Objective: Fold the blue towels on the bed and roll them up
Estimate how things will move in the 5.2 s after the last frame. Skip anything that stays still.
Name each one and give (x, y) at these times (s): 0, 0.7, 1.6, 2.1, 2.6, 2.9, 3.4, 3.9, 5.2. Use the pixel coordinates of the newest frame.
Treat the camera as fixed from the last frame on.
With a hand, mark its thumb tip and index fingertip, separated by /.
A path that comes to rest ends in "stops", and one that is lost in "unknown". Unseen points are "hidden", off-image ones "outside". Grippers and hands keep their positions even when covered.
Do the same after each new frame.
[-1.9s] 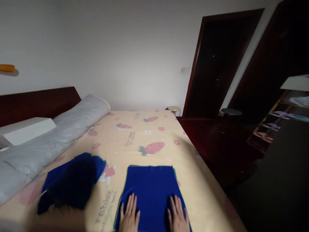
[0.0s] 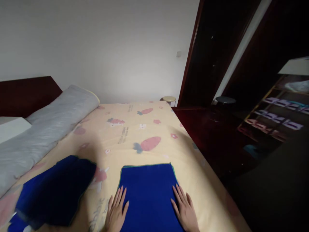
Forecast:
blue towel with green trim: (149, 198) (149, 198) (149, 198) (149, 193) (148, 191) (148, 191) (150, 191) (149, 192) (149, 195)
left hand: (127, 200)/(126, 187) (128, 177)/(128, 167) outside/(141, 216) outside/(120, 225) unknown
right hand: (171, 199)/(172, 185) (165, 175)/(166, 165) (165, 231)/(161, 213) outside/(175, 224) (188, 224)/(187, 223) (186, 215)/(184, 215) (188, 217)/(185, 217) outside/(141, 219) (188, 228)/(188, 225)

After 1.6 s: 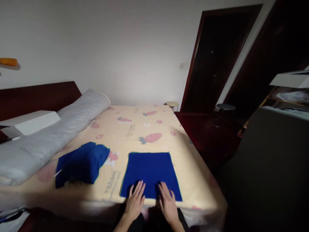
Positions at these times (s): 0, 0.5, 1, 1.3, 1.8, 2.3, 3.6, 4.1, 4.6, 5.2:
left hand: (141, 196)/(144, 185) (124, 198)/(128, 192) unknown
right hand: (161, 197)/(159, 186) (174, 201)/(169, 195) (179, 192)/(178, 193) (177, 187)/(176, 189) (179, 189)/(177, 190) (144, 199)/(144, 186) (178, 194)/(178, 194) (178, 186)/(178, 189) (178, 189)/(181, 192) (180, 187)/(182, 191)

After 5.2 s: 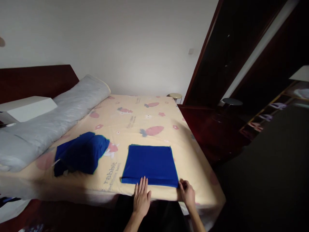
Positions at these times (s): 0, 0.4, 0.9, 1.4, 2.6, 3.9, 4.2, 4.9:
left hand: (149, 191)/(148, 178) (140, 190)/(143, 179) (138, 191)/(140, 179) (149, 189)/(153, 179) (139, 180)/(142, 171) (122, 188)/(131, 183) (122, 184)/(126, 181) (121, 174)/(123, 175)
right hand: (181, 181)/(181, 184) (152, 193)/(152, 181) (170, 191)/(170, 181) (154, 188)/(150, 178) (160, 182)/(159, 174) (179, 195)/(171, 187) (178, 189)/(173, 184) (180, 179)/(176, 178)

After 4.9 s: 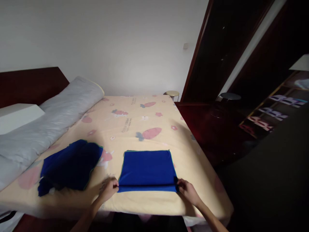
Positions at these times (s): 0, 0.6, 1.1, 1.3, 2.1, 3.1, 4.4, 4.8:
left hand: (116, 188)/(118, 187) (135, 190)/(141, 184) (133, 194)/(136, 191) (122, 196)/(129, 192) (116, 190)/(118, 192) (139, 186)/(142, 183) (117, 180)/(119, 170) (130, 176)/(133, 167)
right hand: (181, 188)/(177, 186) (160, 192)/(156, 187) (164, 194)/(160, 191) (174, 195)/(171, 195) (179, 188)/(180, 190) (157, 192)/(152, 183) (178, 178)/(176, 171) (162, 176)/(161, 170)

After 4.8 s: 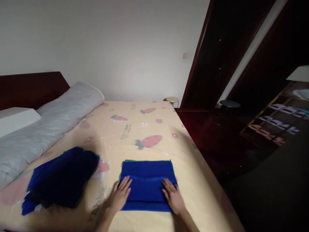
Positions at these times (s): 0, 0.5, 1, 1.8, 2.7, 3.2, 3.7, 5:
blue towel with green trim: (147, 185) (147, 185) (147, 185) (147, 185) (147, 185) (148, 184) (148, 196) (147, 194)
left hand: (127, 190)/(131, 180) (129, 185)/(133, 176) (135, 182)/(138, 172) unknown
right hand: (164, 192)/(162, 184) (164, 187)/(162, 179) (162, 180)/(160, 173) (185, 184)/(184, 172) (181, 214)/(172, 203) (177, 209)/(173, 202) (187, 223)/(179, 218) (182, 220)/(173, 213)

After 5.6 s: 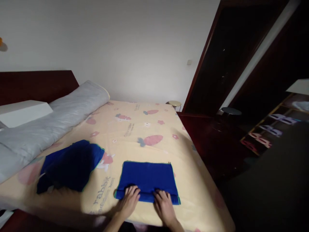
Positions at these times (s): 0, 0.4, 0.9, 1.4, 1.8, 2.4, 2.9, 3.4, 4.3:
blue towel with green trim: (147, 182) (147, 182) (148, 182) (148, 182) (148, 182) (148, 182) (148, 182) (148, 182) (147, 190)
left hand: (136, 195)/(139, 191) (138, 200)/(144, 191) (139, 197)/(143, 185) (141, 191)/(145, 181) (133, 184)/(137, 174) (142, 175)/(146, 166) (133, 173)/(135, 163) (130, 206)/(137, 195) (112, 209)/(121, 204)
right hand: (159, 201)/(154, 194) (152, 201)/(148, 192) (152, 196)/(150, 187) (151, 190)/(150, 182) (156, 186)/(155, 178) (151, 176)/(151, 168) (164, 175)/(166, 165) (164, 213)/(158, 201) (179, 210)/(174, 209)

